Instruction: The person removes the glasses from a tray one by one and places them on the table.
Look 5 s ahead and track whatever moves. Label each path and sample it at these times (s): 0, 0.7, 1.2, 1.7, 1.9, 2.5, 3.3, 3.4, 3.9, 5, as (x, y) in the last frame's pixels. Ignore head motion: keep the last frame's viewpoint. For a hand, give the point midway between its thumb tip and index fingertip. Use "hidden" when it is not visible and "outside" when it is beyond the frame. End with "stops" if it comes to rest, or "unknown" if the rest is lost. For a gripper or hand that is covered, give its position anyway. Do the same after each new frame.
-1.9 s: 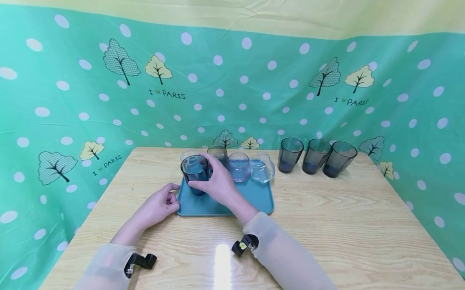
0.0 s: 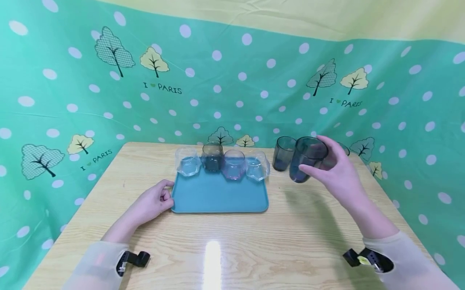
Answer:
tall dark smoky glass: (307, 159) (345, 160) (362, 160) (364, 161) (361, 161) (355, 162) (351, 160) stops
right hand: (309, 150) (351, 150) (371, 148) (373, 151) (371, 151) (364, 153) (358, 150) (359, 150) (362, 148) (275, 151)

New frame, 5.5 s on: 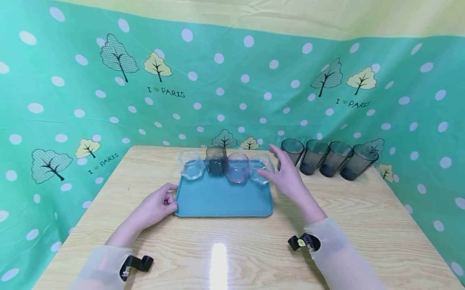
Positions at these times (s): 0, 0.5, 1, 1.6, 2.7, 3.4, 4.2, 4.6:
short clear faceted glass: (261, 169) (261, 169) (261, 169) (261, 168) (264, 167) (280, 167) (311, 172) (329, 175)
right hand: (262, 157) (259, 161) (258, 161) (258, 162) (261, 162) (278, 163) (311, 168) (331, 168)

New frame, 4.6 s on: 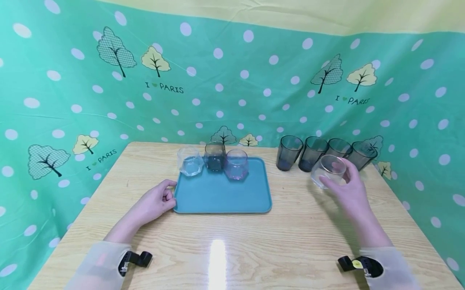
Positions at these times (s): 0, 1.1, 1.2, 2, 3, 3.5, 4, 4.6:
short clear faceted glass: (328, 172) (354, 177) (356, 178) (362, 181) stops
right hand: (330, 166) (357, 171) (360, 171) (367, 173) (369, 175) (375, 165) (336, 146) (266, 147)

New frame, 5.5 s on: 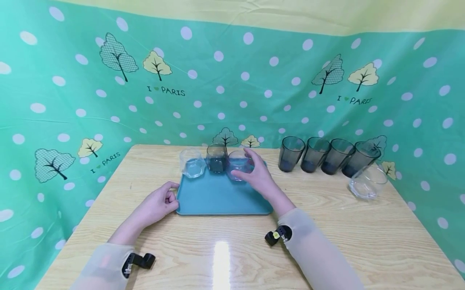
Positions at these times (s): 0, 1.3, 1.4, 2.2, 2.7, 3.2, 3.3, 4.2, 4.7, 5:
short pink faceted glass: (238, 167) (238, 167) (238, 167) (240, 167) (242, 166) (250, 164) (254, 164) (295, 168) (314, 171) (324, 174)
right hand: (236, 159) (235, 162) (235, 162) (236, 163) (238, 162) (247, 161) (251, 161) (295, 166) (316, 168) (326, 170)

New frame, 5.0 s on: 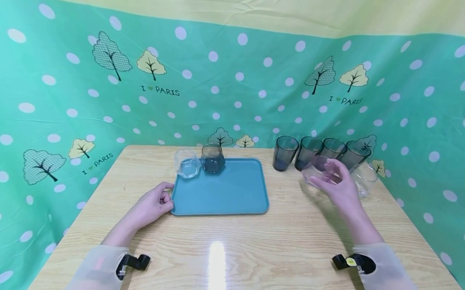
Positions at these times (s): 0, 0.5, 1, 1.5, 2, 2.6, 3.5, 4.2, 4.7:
short pink faceted glass: (318, 172) (326, 177) (331, 179) (332, 180) (333, 179) (333, 179) hidden (332, 179) (332, 179)
right hand: (319, 169) (327, 173) (331, 175) (334, 174) (340, 173) (342, 172) (310, 151) (242, 147) (220, 149)

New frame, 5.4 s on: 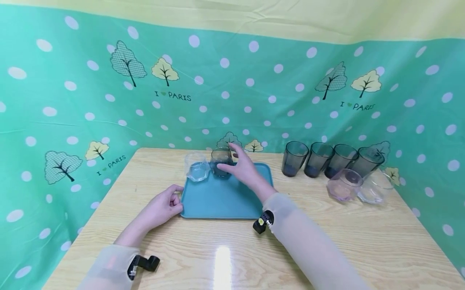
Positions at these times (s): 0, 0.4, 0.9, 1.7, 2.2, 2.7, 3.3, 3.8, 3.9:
short smoky gray faceted glass: (222, 164) (222, 164) (222, 164) (222, 164) (228, 164) (241, 168) (261, 171) (281, 171) (286, 172)
right hand: (221, 154) (218, 155) (217, 155) (217, 157) (224, 157) (238, 161) (260, 166) (282, 166) (286, 167)

